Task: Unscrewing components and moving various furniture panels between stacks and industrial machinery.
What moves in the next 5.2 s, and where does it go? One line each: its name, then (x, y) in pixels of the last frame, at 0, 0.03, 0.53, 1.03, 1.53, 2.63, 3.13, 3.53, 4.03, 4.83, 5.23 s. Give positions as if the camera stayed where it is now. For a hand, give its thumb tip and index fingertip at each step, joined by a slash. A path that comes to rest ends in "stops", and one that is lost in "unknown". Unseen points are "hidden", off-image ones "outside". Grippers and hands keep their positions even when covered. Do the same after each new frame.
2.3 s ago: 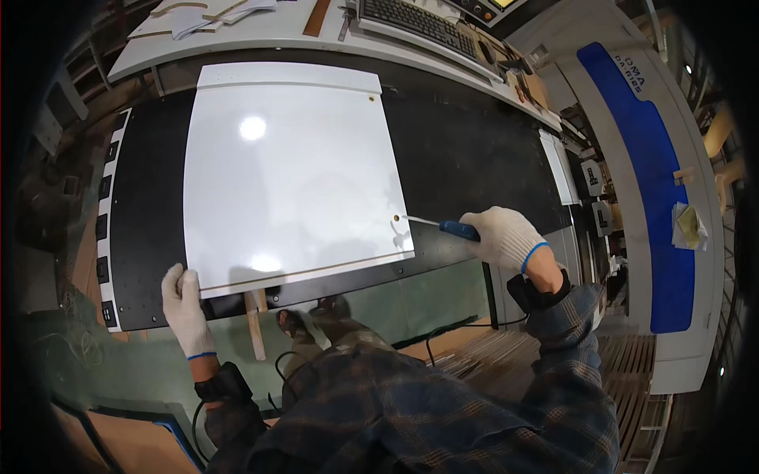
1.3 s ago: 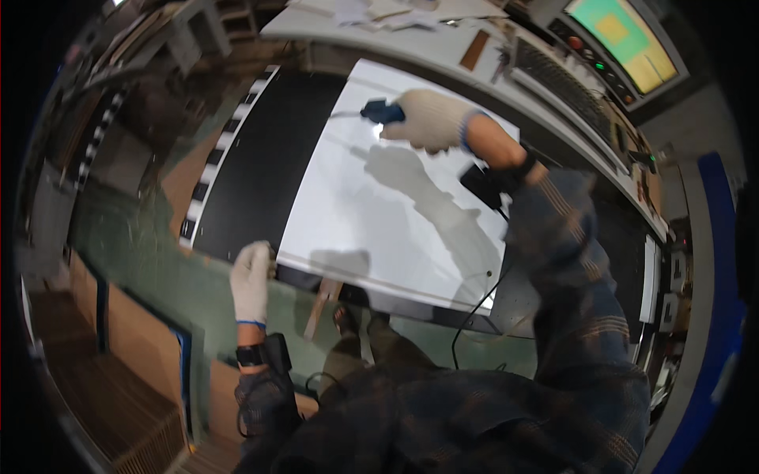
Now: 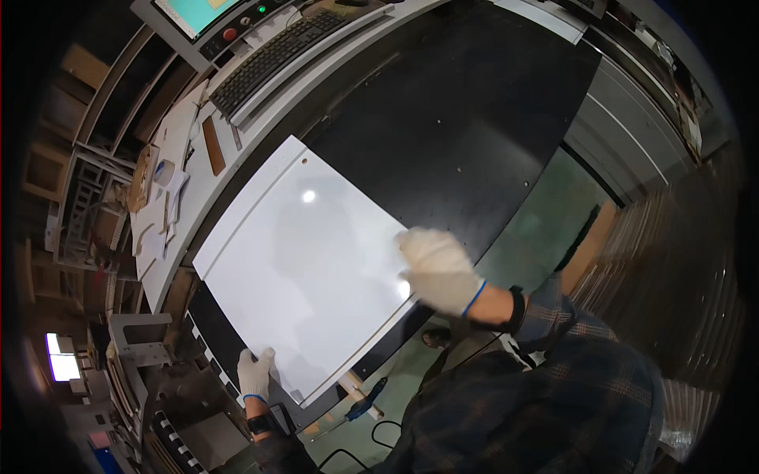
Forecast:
glossy white panel: (304, 267) (304, 267) (306, 265) (215, 239) (282, 276) (304, 266) (297, 272) (294, 280) (274, 292) stops
left hand: (268, 352)/(261, 359) (267, 352)/(259, 360) (261, 339)/(252, 349) (191, 345)/(178, 327) (211, 327)/(192, 312) (299, 404)/(282, 384) (325, 382)/(309, 380) (325, 379)/(310, 377) (358, 424)/(349, 416) outside outside
right hand: (403, 296)/(404, 282) (418, 261)/(424, 245) (364, 208)/(373, 194) (331, 128)/(328, 112) (355, 150)/(335, 146) (456, 235)/(435, 209) (446, 247)/(447, 226) (444, 241)/(450, 229) (480, 265)/(487, 256) (366, 450)/(370, 439) outside

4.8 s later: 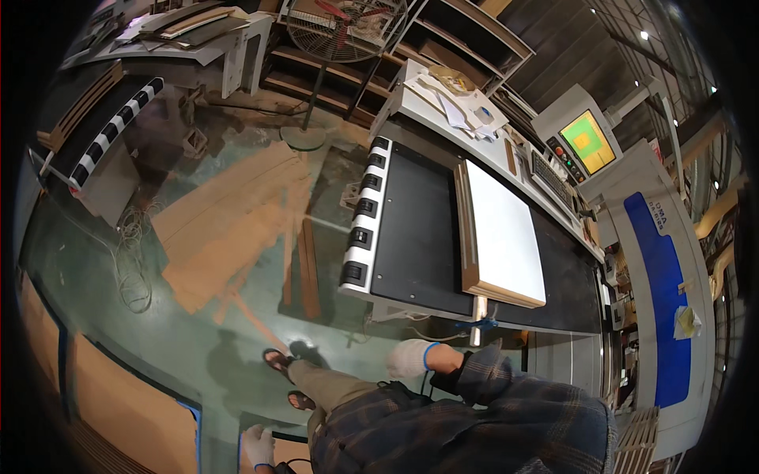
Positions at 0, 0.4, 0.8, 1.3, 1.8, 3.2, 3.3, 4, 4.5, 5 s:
left hand: (266, 431)/(261, 427) (209, 428)/(212, 428) (183, 417)/(190, 421) (78, 379)/(82, 381) unknown
right hand: (393, 374)/(396, 368) (241, 331)/(243, 329) (144, 283)/(140, 285) (44, 199)/(41, 193) unknown

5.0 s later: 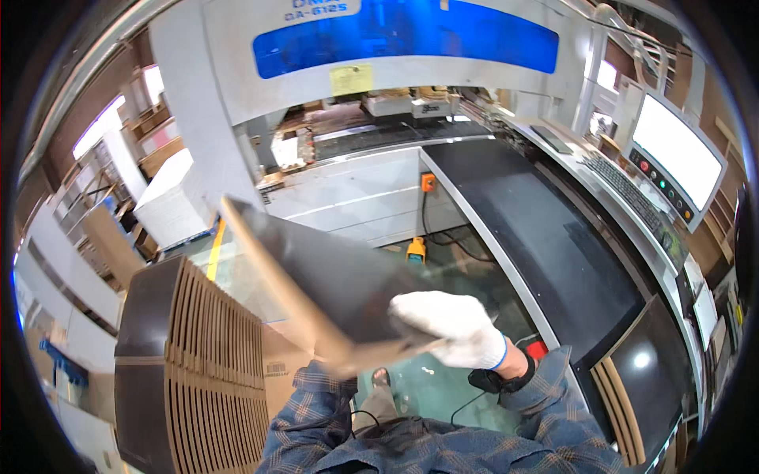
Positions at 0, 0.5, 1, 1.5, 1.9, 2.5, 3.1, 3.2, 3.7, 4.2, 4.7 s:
glossy dark brown panel: (326, 284) (381, 192) (383, 180) (446, 172) (477, 164) (461, 141) (460, 132) (461, 136) (464, 137) (462, 142) (469, 160)
left hand: (353, 275)/(364, 272) (376, 225)/(397, 234) (370, 213)/(396, 223) (364, 178)/(397, 181) (417, 182)/(419, 182) (424, 149)/(426, 152) (421, 164)/(427, 151) (426, 169)/(436, 156) (433, 167)/(440, 155) (438, 165)/(434, 156) (460, 163)/(467, 155)
right hand: (412, 342)/(404, 313) (374, 232)/(362, 215) (441, 231)/(433, 228) (483, 232)/(486, 226) (500, 205)/(503, 203) (482, 170)/(483, 169) (483, 176)/(494, 178) (477, 177)/(491, 173) (484, 175)/(491, 177) (505, 173)/(516, 169) (443, 205)/(454, 200)

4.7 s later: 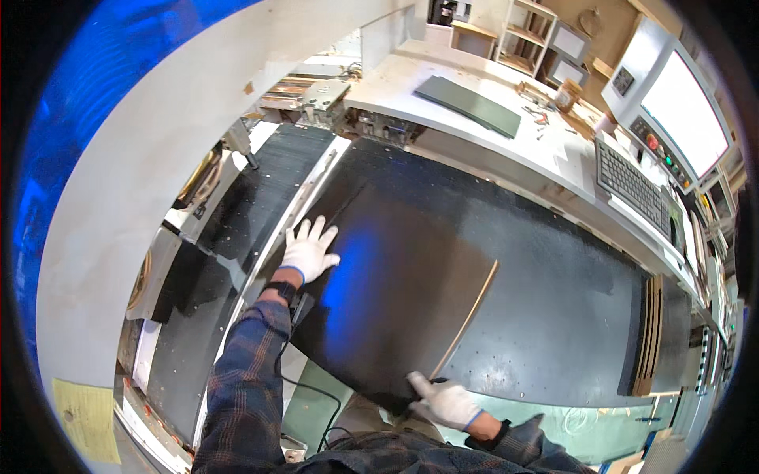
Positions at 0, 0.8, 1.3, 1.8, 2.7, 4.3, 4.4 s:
glossy dark brown panel: (385, 296) (335, 259) (321, 210) (321, 198) (328, 220) (331, 186) (334, 181)
left hand: (337, 260)/(332, 228) (355, 215)/(358, 198) (307, 247)/(298, 227) (287, 223)/(278, 214) (321, 273)/(303, 245) stops
right hand: (414, 407)/(414, 374) (384, 312)/(394, 282) (370, 246)/(384, 219) (355, 221)/(374, 198) (381, 240)/(392, 202) (392, 262)/(401, 240) (386, 278)/(393, 256)

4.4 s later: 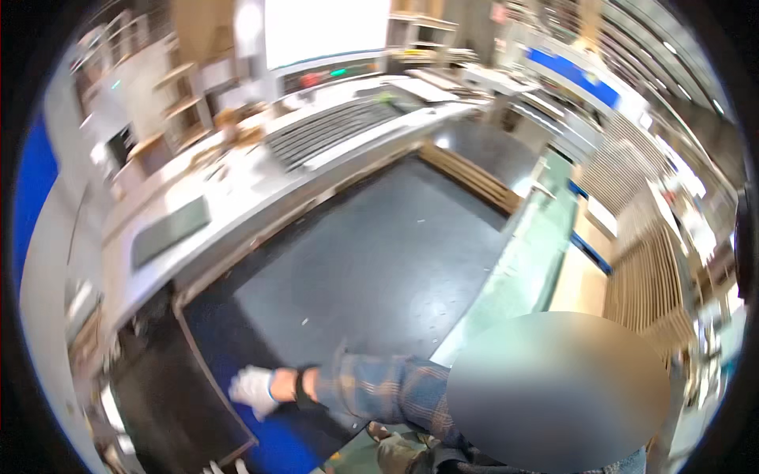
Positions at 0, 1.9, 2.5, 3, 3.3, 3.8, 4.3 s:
left hand: (241, 456)/(212, 456) (475, 184)/(460, 190) (462, 176)/(448, 190) (468, 165)/(447, 184) (472, 169)/(448, 183) (475, 168)/(454, 187) (478, 173)/(455, 186)
right hand: (264, 408)/(248, 392) (560, 160)/(555, 160) (504, 80)/(495, 77) (504, 137)/(496, 133) (495, 129)/(495, 139) stops

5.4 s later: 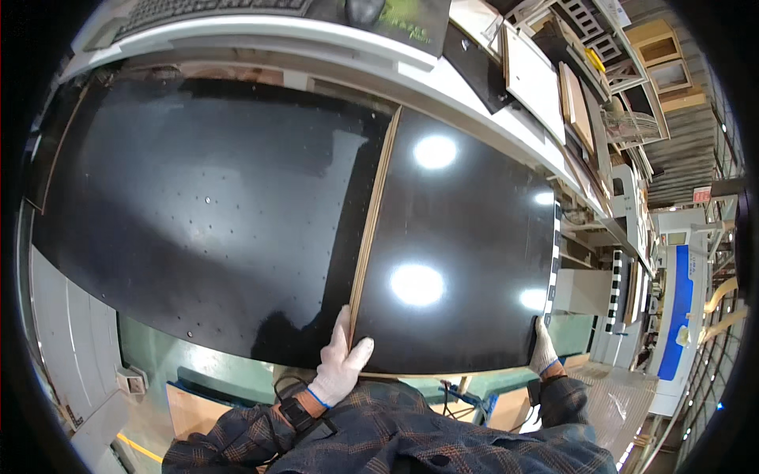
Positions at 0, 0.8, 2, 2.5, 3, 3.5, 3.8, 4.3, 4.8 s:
stack of dark brown panels: (457, 249) (447, 260) (276, 318) (292, 350) (295, 373) outside outside outside outside
left hand: (366, 341)/(345, 308) (375, 213)/(367, 201) (252, 178)/(255, 182) (240, 181)/(253, 177) (274, 240)/(285, 225) (342, 441)/(369, 411) (391, 473)/(406, 467) outside outside
right hand: (538, 319)/(525, 314) (537, 273)/(520, 274) (314, 403)/(316, 379) (307, 406)/(314, 378) (303, 413)/(307, 385) outside outside outside outside

